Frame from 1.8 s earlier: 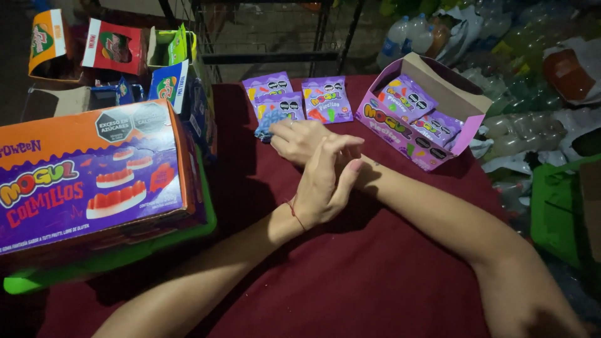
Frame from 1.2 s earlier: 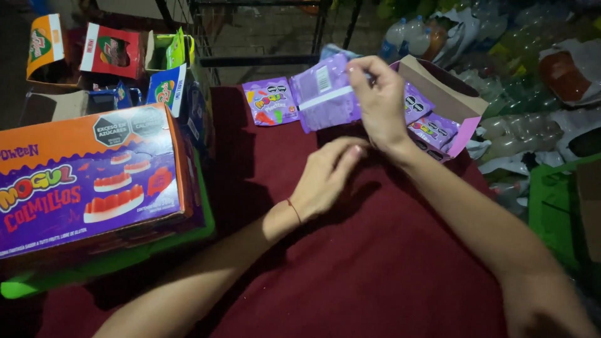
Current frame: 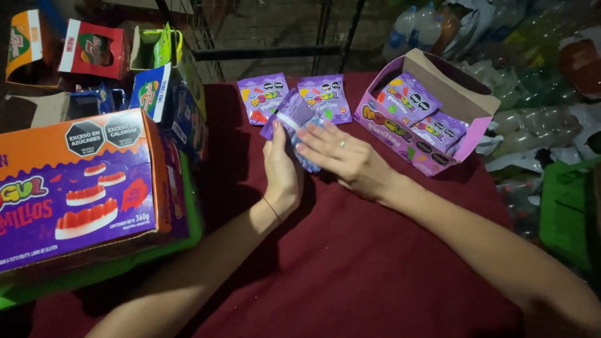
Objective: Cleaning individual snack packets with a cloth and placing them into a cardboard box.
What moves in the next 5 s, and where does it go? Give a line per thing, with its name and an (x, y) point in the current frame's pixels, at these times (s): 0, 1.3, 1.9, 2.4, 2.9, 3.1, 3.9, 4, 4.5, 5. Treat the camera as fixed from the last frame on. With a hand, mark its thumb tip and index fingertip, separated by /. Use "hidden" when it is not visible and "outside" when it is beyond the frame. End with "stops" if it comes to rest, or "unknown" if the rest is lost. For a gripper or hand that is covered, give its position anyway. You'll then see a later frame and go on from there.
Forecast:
blue cloth: (310, 150) (316, 132) (305, 158) (317, 129) (305, 151) (305, 139) (313, 121) (321, 119) (307, 143) (360, 108)
purple candy packet: (293, 124) (291, 128) (292, 123) (294, 128) (301, 119) (294, 127) (315, 147) (315, 144) (292, 119) (314, 99)
left hand: (279, 118)/(298, 119) (262, 115)/(282, 128) (264, 118)/(285, 123) (268, 114)/(288, 122) (273, 120)/(291, 102) (274, 122)/(286, 110) (283, 115)/(326, 107) (290, 112)/(331, 115) (289, 123)/(298, 101) (313, 122)/(276, 102)
right hand: (319, 155)/(297, 146) (334, 145)/(311, 135) (320, 169)/(293, 151) (329, 149)/(304, 124) (317, 160)/(291, 138) (322, 152)/(298, 126) (328, 140)/(303, 112) (332, 134)/(309, 106) (312, 164)/(298, 128) (331, 109)/(333, 105)

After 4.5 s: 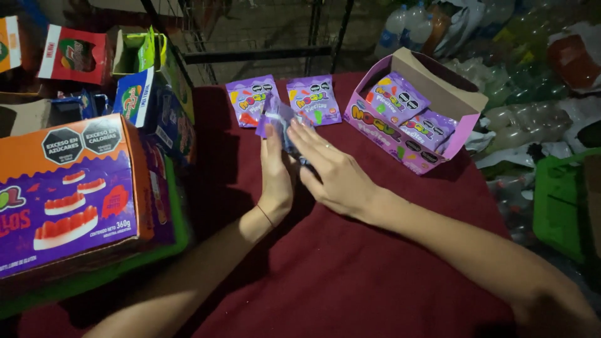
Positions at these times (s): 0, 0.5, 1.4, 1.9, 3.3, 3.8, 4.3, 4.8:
blue cloth: (295, 146) (347, 109) (300, 155) (297, 146) (296, 127) (319, 110) (370, 96) (465, 85)
purple candy packet: (280, 122) (303, 101) (276, 114) (271, 119) (320, 120) (319, 134) (351, 131) (445, 123)
left hand: (276, 126)/(285, 103) (301, 124)/(264, 105) (269, 129)/(272, 114) (258, 123)/(263, 111) (269, 120)/(306, 110) (303, 126)/(318, 117) (309, 131)/(308, 111) (310, 128)/(310, 111)
right hand: (301, 166)/(286, 131) (318, 111)/(321, 107) (315, 168)/(285, 152) (312, 153)/(287, 133) (289, 203)/(282, 133) (305, 144)/(307, 89) (336, 135)/(346, 103) (434, 113)/(450, 100)

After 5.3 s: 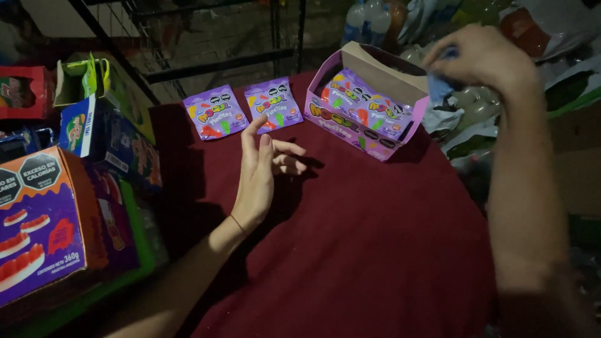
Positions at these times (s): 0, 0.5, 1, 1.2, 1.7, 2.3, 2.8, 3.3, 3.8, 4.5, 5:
blue cloth: (439, 83) (449, 66) (398, 104) (367, 115) (386, 87) hidden hidden outside (345, 67) hidden hidden
purple candy packet: (273, 104) (273, 104) (273, 104) (273, 104) (273, 104) (273, 104) (277, 95) (263, 117) (261, 134) stops
pink cardboard candy box: (366, 107) (368, 102) (361, 106) (354, 102) (357, 82) (365, 90) (365, 91) (373, 90) (377, 91) (362, 91) (368, 92)
left hand: (267, 137)/(268, 119) (266, 136)/(268, 119) (264, 137)/(268, 119) (260, 135)/(265, 119) (265, 135)/(270, 119) (281, 143)/(277, 132) (307, 105)/(256, 82) (277, 118)/(271, 105) (258, 134)/(255, 123) (257, 138)/(245, 121) (259, 137)/(249, 124)
right hand: (433, 68)/(425, 65) (449, 56)/(437, 34) (372, 111)/(366, 107) (358, 144)/(353, 123) (387, 107)/(385, 106) (387, 117)/(373, 76) (371, 114)/(378, 94) (420, 35)/outside (341, 48)/(330, 28) (361, 100)/(357, 67) (384, 20)/(400, 15)

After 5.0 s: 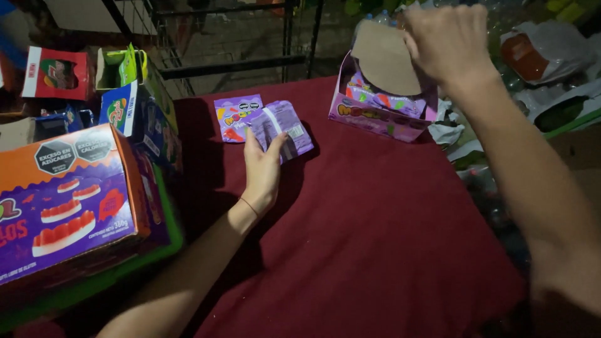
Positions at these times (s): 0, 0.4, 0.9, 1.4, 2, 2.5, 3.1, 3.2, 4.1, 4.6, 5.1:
blue cloth: hidden hidden hidden (353, 83) (284, 156) (294, 136) (281, 143) (288, 136) (288, 134) (293, 119) (322, 104)
purple candy packet: (280, 131) (281, 131) (280, 130) (281, 127) (274, 124) (265, 129) (283, 121) (277, 127) (296, 138) (290, 137) (297, 117)
left hand: (282, 133)/(273, 120) (282, 132)/(274, 121) (282, 131)/(271, 118) (274, 127)/(272, 128) (253, 126)/(262, 120) (239, 126)/(247, 117) (242, 125)/(273, 111) (242, 117)/(272, 111) (265, 109)/(295, 115) (269, 120)/(290, 117) (294, 125)/(250, 103)
right hand: (404, 33)/(419, 29) (383, 94)/(388, 58) (403, 62)/(405, 20) (347, 82)/(348, 47) (309, 165)/(270, 155) (306, 150)/(281, 137) (278, 180)/(266, 134) (281, 178)/(278, 117) (283, 186)/(275, 122) (292, 172)/(293, 104) (316, 117)/(306, 114)

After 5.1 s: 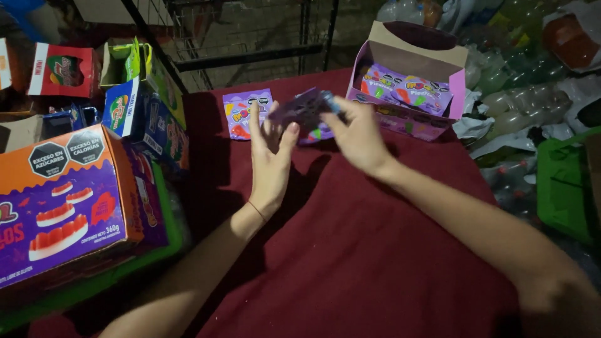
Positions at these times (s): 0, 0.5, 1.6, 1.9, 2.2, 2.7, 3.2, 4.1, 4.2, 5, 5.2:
blue cloth: (329, 103) (326, 106) (296, 140) (279, 164) (291, 130) (282, 148) (297, 138) (341, 98) (376, 62) (381, 44) (297, 97)
purple candy packet: (302, 117) (290, 125) (272, 128) (291, 125) (282, 130) (295, 129) (301, 143) (316, 141) (335, 107) (381, 81) (381, 81)
left hand: (297, 127)/(253, 102) (277, 125)/(288, 128) (238, 116)/(269, 114) (237, 127)/(271, 119) (249, 117)/(289, 108) (251, 121)/(296, 115) (273, 113)/(301, 112) (294, 131)/(293, 118) (291, 130)/(289, 116) (267, 127)/(251, 111) (264, 124)/(228, 111)
right hand: (322, 116)/(311, 114) (317, 105)/(318, 116) (312, 149)/(286, 125) (291, 174)/(268, 149) (282, 184)/(278, 121) (280, 213)/(269, 140) (287, 179)/(277, 120) (319, 122)/(315, 97) (351, 75)/(352, 63) (391, 64)/(383, 2) (313, 120)/(270, 93)

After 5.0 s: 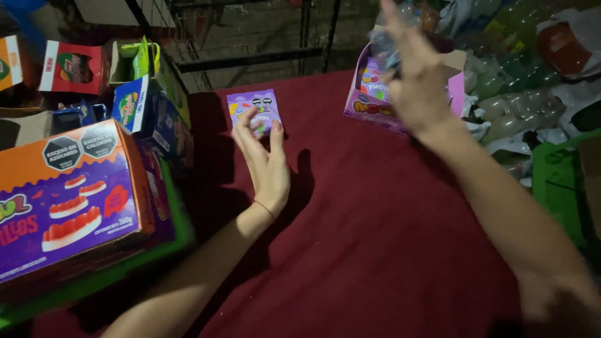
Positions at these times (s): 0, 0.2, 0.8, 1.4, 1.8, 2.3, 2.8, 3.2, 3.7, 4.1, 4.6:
blue cloth: (387, 45) (304, 97) (268, 117) (326, 99) (330, 143) (334, 118) (294, 156) (306, 120) (291, 156) (306, 123) (292, 145)
purple candy packet: (254, 112) (254, 112) (257, 109) (284, 85) (287, 120) (291, 127) (284, 124) (281, 127) (295, 125) (294, 129) (310, 133)
left hand: (274, 125)/(258, 109) (271, 123)/(236, 110) (257, 121)/(239, 106) (294, 124)/(276, 113) (300, 128)/(295, 128) (293, 118)/(296, 121) (268, 126)/(285, 124) (253, 121)/(279, 114) (242, 123)/(272, 113) (252, 114)/(296, 105) (249, 129)/(291, 122)
right hand: (396, 65)/(390, 5) (318, 119)/(277, 92) (268, 133)/(258, 119) (306, 82)/(303, 79) (320, 120)/(318, 120) (330, 119)/(318, 109) (302, 175)/(280, 167) (314, 149)/(290, 133) (298, 175)/(272, 155) (308, 145)/(288, 116) (290, 174)/(270, 151)

